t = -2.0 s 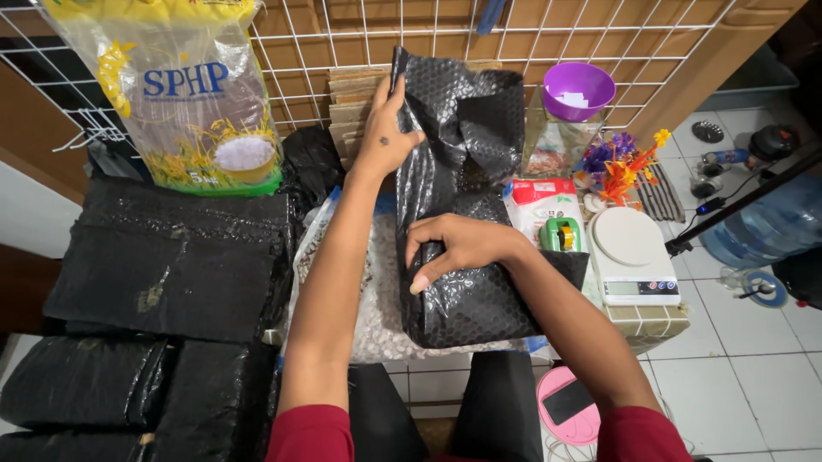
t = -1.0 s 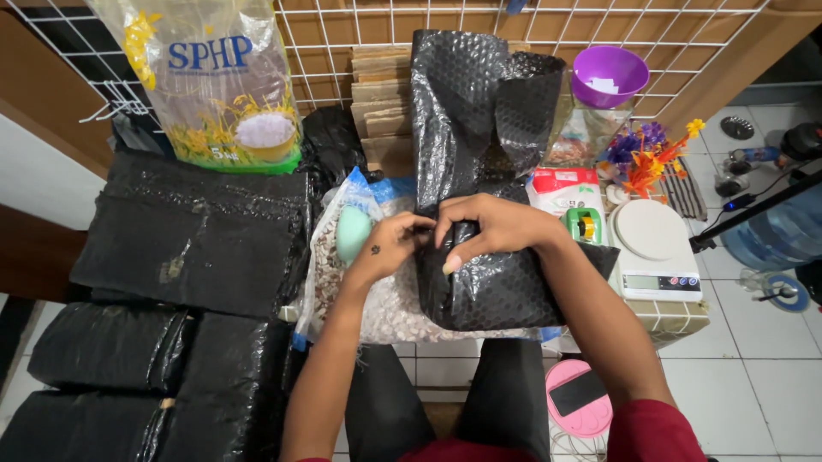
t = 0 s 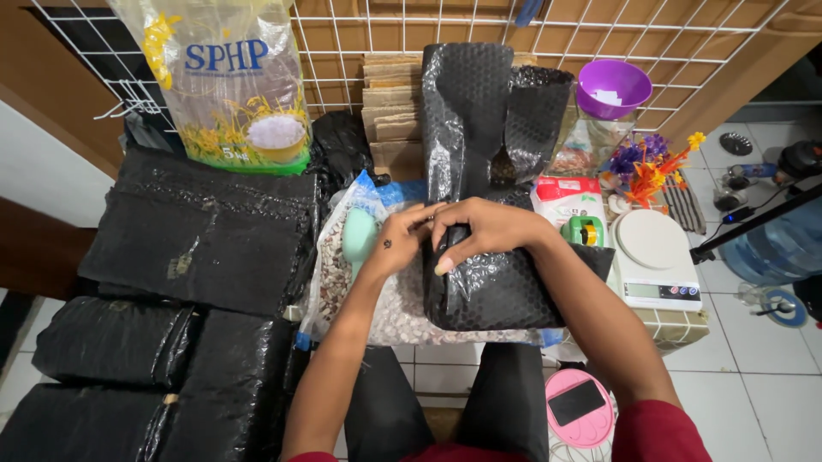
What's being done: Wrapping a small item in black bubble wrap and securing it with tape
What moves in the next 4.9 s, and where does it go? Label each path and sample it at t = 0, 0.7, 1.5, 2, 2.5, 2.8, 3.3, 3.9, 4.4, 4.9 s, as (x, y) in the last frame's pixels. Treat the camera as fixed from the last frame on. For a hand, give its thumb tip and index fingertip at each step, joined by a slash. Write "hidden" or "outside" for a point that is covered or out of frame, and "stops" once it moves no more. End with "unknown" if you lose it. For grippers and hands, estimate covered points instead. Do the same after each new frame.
black bubble-wrapped parcel: (491, 212) (487, 213) (490, 211) (491, 209) (488, 205) (487, 196) stops
left hand: (436, 226)/(448, 203) (437, 221)/(441, 197) (444, 203)/(448, 174) (444, 199)/(448, 173) (448, 197)/(447, 167) (443, 178)/(441, 147) (431, 157)/(424, 137) (438, 197)/(428, 175) (446, 197)/(443, 162) (443, 136)/(444, 114)
right hand: (446, 273)/(439, 252) (451, 278)/(444, 256) (445, 271)/(440, 251) (441, 274)/(436, 255) (429, 263)/(425, 244) (424, 247)/(421, 238) (416, 233)/(426, 237) (417, 236)/(436, 244) (420, 241)/(431, 247) (421, 246)/(433, 250)

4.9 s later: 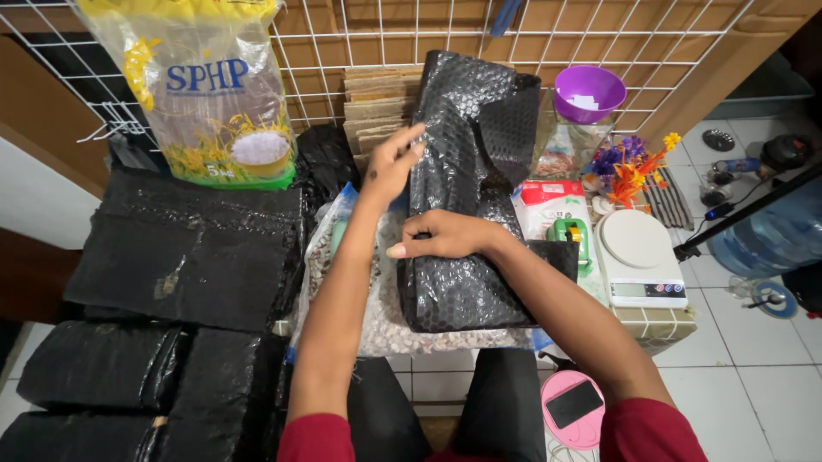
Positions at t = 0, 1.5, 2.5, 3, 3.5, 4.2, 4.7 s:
left hand: (423, 148)/(423, 126) (395, 259)/(390, 248) (403, 244)/(418, 242) (409, 232)/(421, 232) (414, 233)/(424, 242) (422, 237)/(437, 226) (422, 234)/(448, 224)
right hand: (403, 257)/(416, 260) (400, 242)/(414, 248) (399, 220)/(408, 233) (399, 215)/(418, 229) (392, 197)/(413, 229) (430, 209)/(421, 221) (451, 268)/(445, 244)

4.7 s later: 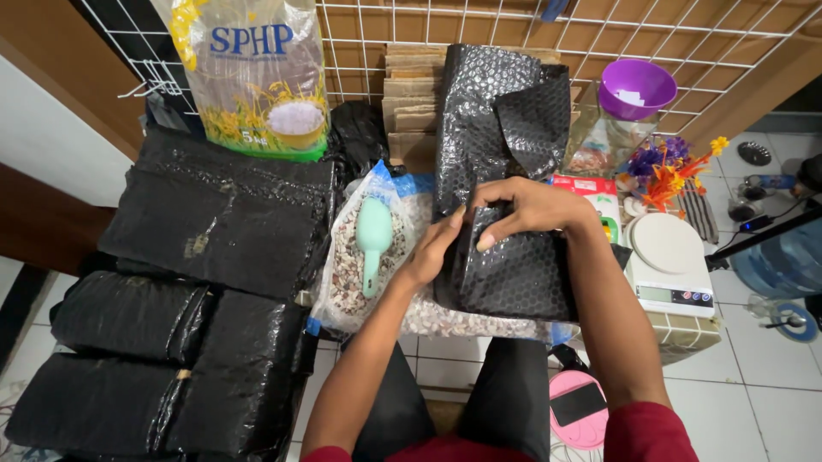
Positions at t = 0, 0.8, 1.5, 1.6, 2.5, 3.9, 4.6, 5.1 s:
left hand: (458, 214)/(484, 207) (467, 213)/(481, 195) (471, 222)/(474, 244) (469, 223)/(480, 243) (469, 216)/(480, 236) (460, 219)/(463, 192) (445, 203)/(449, 179) (430, 215)/(413, 190)
right hand: (486, 251)/(482, 226) (476, 233)/(483, 222) (476, 232)/(488, 217) (478, 232)/(490, 218) (490, 234)/(495, 223) (475, 238)/(479, 217) (452, 224)/(459, 228) (454, 221)/(450, 224)

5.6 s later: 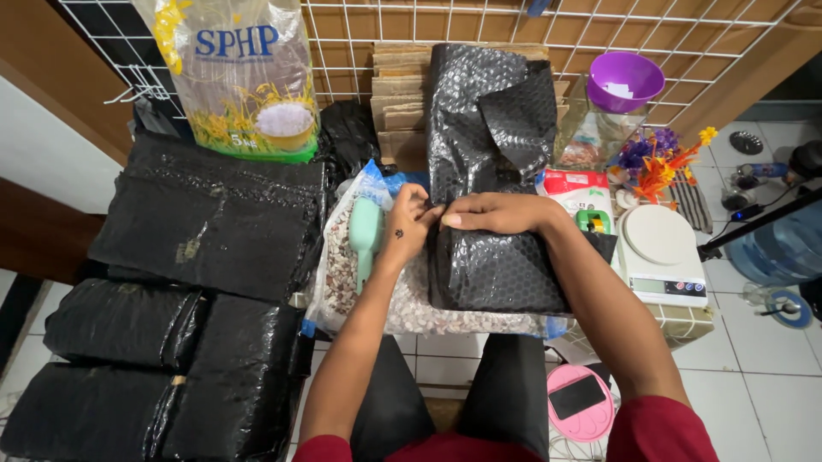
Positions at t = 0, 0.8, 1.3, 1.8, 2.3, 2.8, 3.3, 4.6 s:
black bubble-wrapped parcel: (495, 193) (499, 197) (499, 194) (507, 192) (499, 195) (505, 207) (500, 202) (497, 209)
left hand: (441, 209)/(426, 197) (458, 211)/(459, 186) (453, 157)/(459, 141) (501, 41)/(502, 11) (501, 218)/(507, 211) (506, 268)/(496, 235) (495, 257)/(481, 230) (463, 218)/(448, 207)
right hand: (454, 224)/(454, 233) (455, 234)/(451, 238) (438, 234)/(445, 243) (442, 231)/(452, 241) (460, 234)/(447, 226) (459, 155)/(445, 150) (557, 215)/(557, 212) (557, 209)/(550, 203)

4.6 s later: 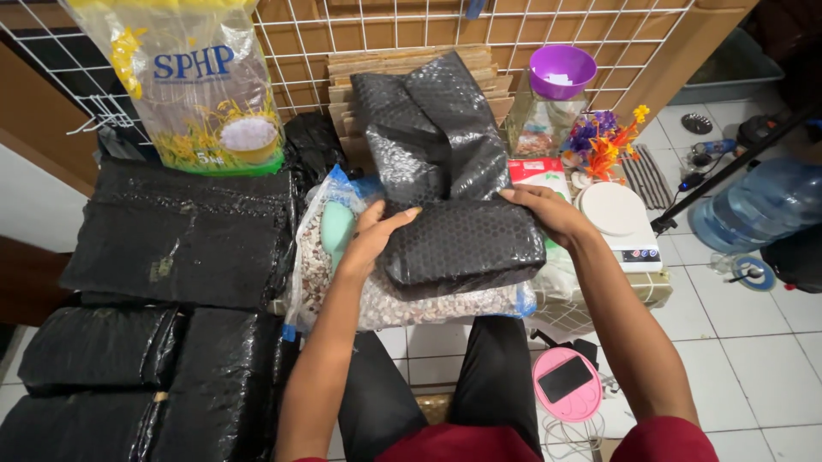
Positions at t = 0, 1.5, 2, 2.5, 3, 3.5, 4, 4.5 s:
black bubble-wrapped parcel: (452, 200) (455, 202) (457, 203) (461, 208) (472, 227) (471, 257) (478, 275) (477, 278)
left hand: (419, 211)/(407, 204) (420, 225)/(408, 206) (420, 224)/(410, 213) (429, 247)/(422, 229) (449, 308)/(435, 234) (437, 294)/(432, 255) (421, 278)/(421, 253) (393, 281)/(423, 243)
right hand: (508, 195)/(503, 191) (510, 208)/(506, 189) (503, 217)/(502, 201) (503, 220)/(512, 208) (508, 220)/(518, 213) (513, 241)/(525, 229) (537, 262)/(532, 236) (531, 268)/(522, 236)

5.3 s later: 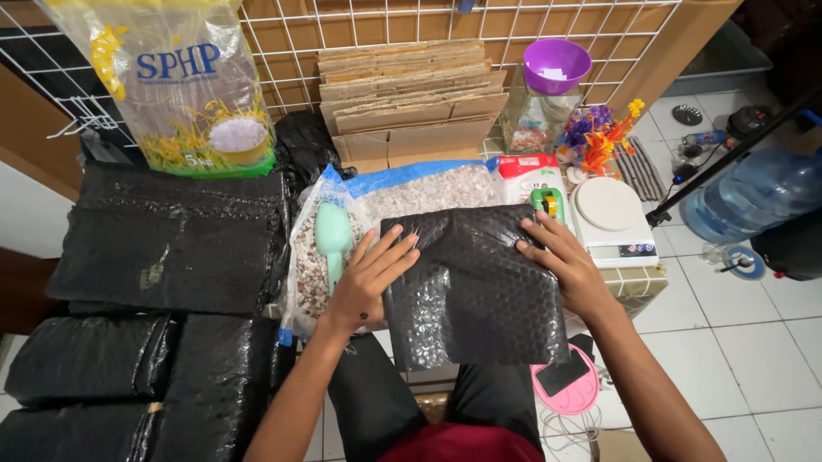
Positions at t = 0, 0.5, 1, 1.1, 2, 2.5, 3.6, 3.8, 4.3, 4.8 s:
black bubble-wrapped parcel: (470, 272) (470, 263) (461, 253) (460, 253) (466, 246) (455, 240) (446, 213) stops
left hand: (408, 282)/(420, 251) (406, 253)/(416, 233) (408, 239)/(412, 218) (408, 240)/(413, 219) (406, 230)/(414, 218) (408, 235)/(413, 217) (388, 173)/(388, 220) (389, 172)/(385, 223) (389, 174)/(382, 229) (377, 172)/(382, 225)
right hand: (525, 263)/(516, 241) (534, 238)/(515, 215) (514, 235)/(514, 203) (513, 235)/(516, 206) (531, 236)/(528, 210) (514, 207)/(512, 193) (511, 195)/(521, 158) (512, 193)/(518, 167) (504, 201)/(506, 181) (515, 193)/(514, 167)

